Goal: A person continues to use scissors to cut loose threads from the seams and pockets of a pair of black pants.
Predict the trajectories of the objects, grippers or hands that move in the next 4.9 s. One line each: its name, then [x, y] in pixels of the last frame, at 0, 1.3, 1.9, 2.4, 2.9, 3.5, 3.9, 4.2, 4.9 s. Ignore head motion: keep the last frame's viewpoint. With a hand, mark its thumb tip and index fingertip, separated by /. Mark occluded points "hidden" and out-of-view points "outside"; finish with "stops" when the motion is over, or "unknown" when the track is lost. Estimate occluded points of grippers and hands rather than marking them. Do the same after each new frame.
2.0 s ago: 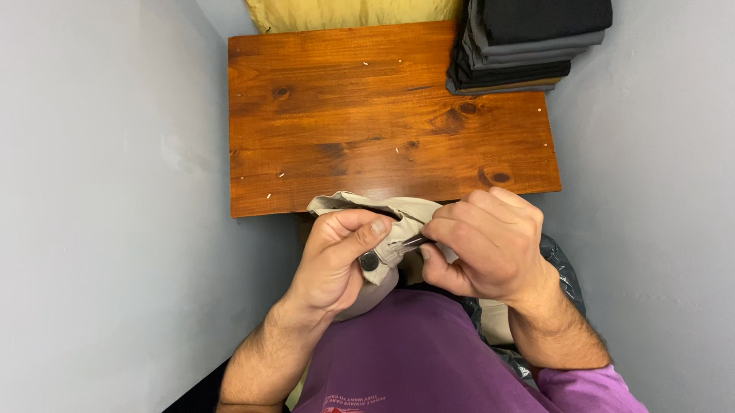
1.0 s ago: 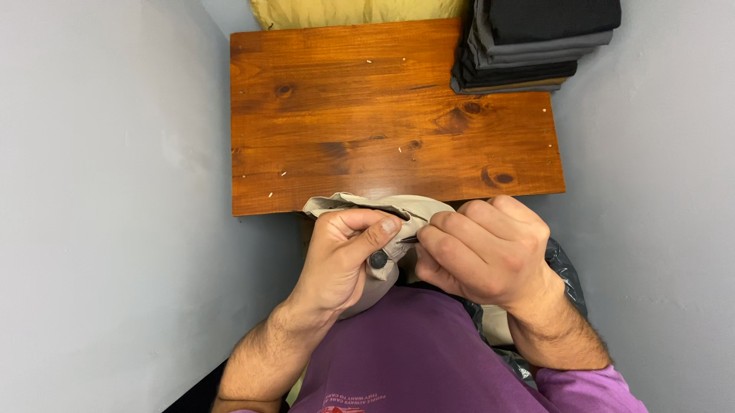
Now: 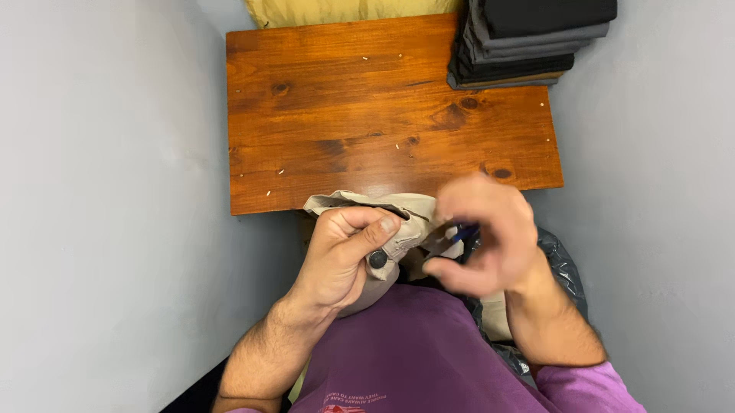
beige pants: [390, 243] [397, 229] [391, 229] [384, 224] [386, 224] [384, 221] [384, 226] stops
small dark thread scissors: [450, 235] [473, 283] [444, 238] [423, 231] [425, 231] [420, 231] [425, 228] [426, 231] [432, 233]
left hand: [396, 224]/[401, 234] [394, 240]/[391, 231] [396, 243]/[394, 238] [394, 244]/[389, 239] [391, 246]/[386, 239] [391, 242]/[385, 230] stops
right hand: [413, 269]/[424, 210] [434, 263]/[454, 287] [440, 245]/[428, 213] [425, 245]/[431, 226] [426, 243]/[430, 232] [426, 242]/[431, 230] [430, 238]/[435, 233] [429, 242]/[437, 232] [428, 245]/[440, 228]

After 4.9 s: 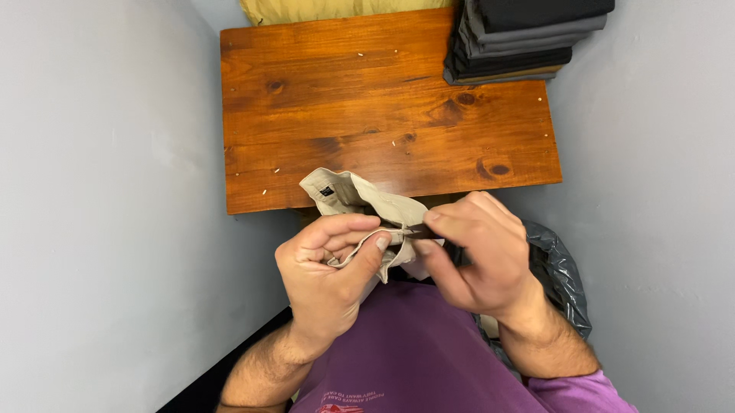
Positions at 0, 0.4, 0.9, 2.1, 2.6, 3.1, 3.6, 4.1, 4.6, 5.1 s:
beige pants: [381, 226] [384, 226] [385, 227] [384, 228] [379, 227] [381, 228] [380, 224] [391, 231] [399, 227] [392, 226]
small dark thread scissors: [426, 232] [426, 232] [420, 236] [418, 234] [453, 254] [463, 302] [469, 303] [475, 262] [456, 268] [452, 251]
left hand: [387, 242]/[376, 228] [388, 239]/[379, 227] [390, 241]/[380, 228] [391, 245]/[379, 232] [398, 256]/[366, 270] [401, 267]/[413, 260] [410, 285]/[404, 282] [404, 243]/[383, 253] [408, 243]/[405, 235] [391, 245]/[400, 238]
right hand: [422, 244]/[434, 227] [426, 240]/[434, 229] [424, 243]/[428, 237] [420, 244]/[426, 235] [409, 270]/[418, 228] [413, 288]/[415, 276] [429, 291]/[431, 286] [425, 265]/[428, 263] [405, 259]/[410, 263] [399, 251]/[405, 247]

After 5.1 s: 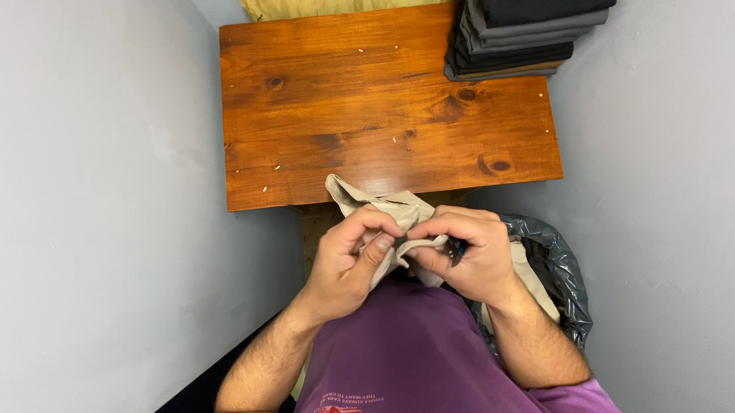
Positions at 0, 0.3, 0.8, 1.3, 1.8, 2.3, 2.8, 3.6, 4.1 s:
beige pants: [396, 224] [393, 226] [397, 219] [399, 227] [399, 227] [397, 238] [392, 235] [389, 214] [416, 210]
small dark thread scissors: [456, 249] [454, 242] [466, 236] [464, 236] [462, 227] [454, 227] [459, 228] [495, 199] [484, 187]
left hand: [395, 243]/[404, 236] [411, 259]/[404, 236] [398, 246]/[405, 244] [403, 245]/[411, 232] [410, 251]/[413, 237] [408, 253]/[412, 212] [384, 264]/[383, 258] [336, 267]/[348, 249] [414, 249]/[421, 214]
right hand: [403, 249]/[409, 245] [402, 245]/[405, 240] [410, 251]/[416, 244] [414, 242]/[425, 238] [416, 237]/[432, 236] [406, 242]/[427, 243] [422, 260]/[430, 239] [458, 226]/[466, 216] [436, 215]/[452, 207]

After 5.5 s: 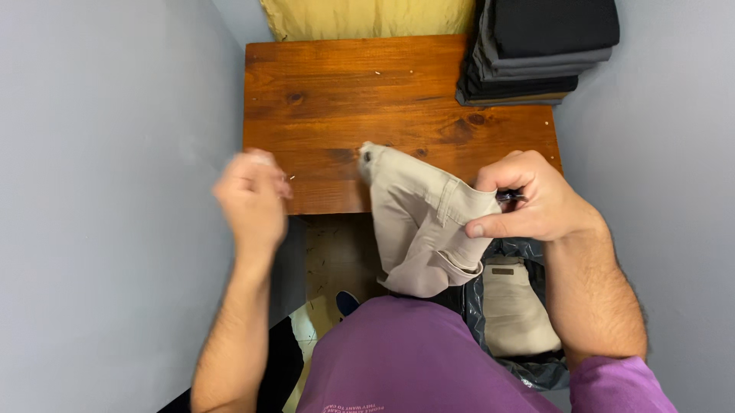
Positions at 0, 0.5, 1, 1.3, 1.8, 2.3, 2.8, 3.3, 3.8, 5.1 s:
beige pants: [427, 227] [410, 213] [407, 228] [395, 239] [406, 237] [409, 213] [407, 225] [401, 248] [373, 195] [400, 217]
small dark thread scissors: [509, 196] [426, 239] [397, 280] [392, 284] [444, 229] [414, 229] [388, 251] [433, 210] [431, 243] [435, 202]
left hand: [258, 160]/[283, 194] [416, 214]/[427, 204] [397, 223]/[410, 213] [378, 229]/[393, 219] [390, 261]/[393, 234] [385, 227]/[389, 225] [389, 245]/[396, 238] [391, 235]/[402, 229] [337, 162]/[344, 149] [378, 227]/[379, 226]
right hand: [465, 239]/[484, 227] [393, 259]/[406, 261] [373, 292]/[391, 289] [375, 296]/[387, 291] [412, 233]/[419, 242] [398, 235]/[404, 232] [375, 246]/[373, 252] [399, 203]/[400, 209] [402, 279]/[389, 243] [394, 205]/[398, 199]

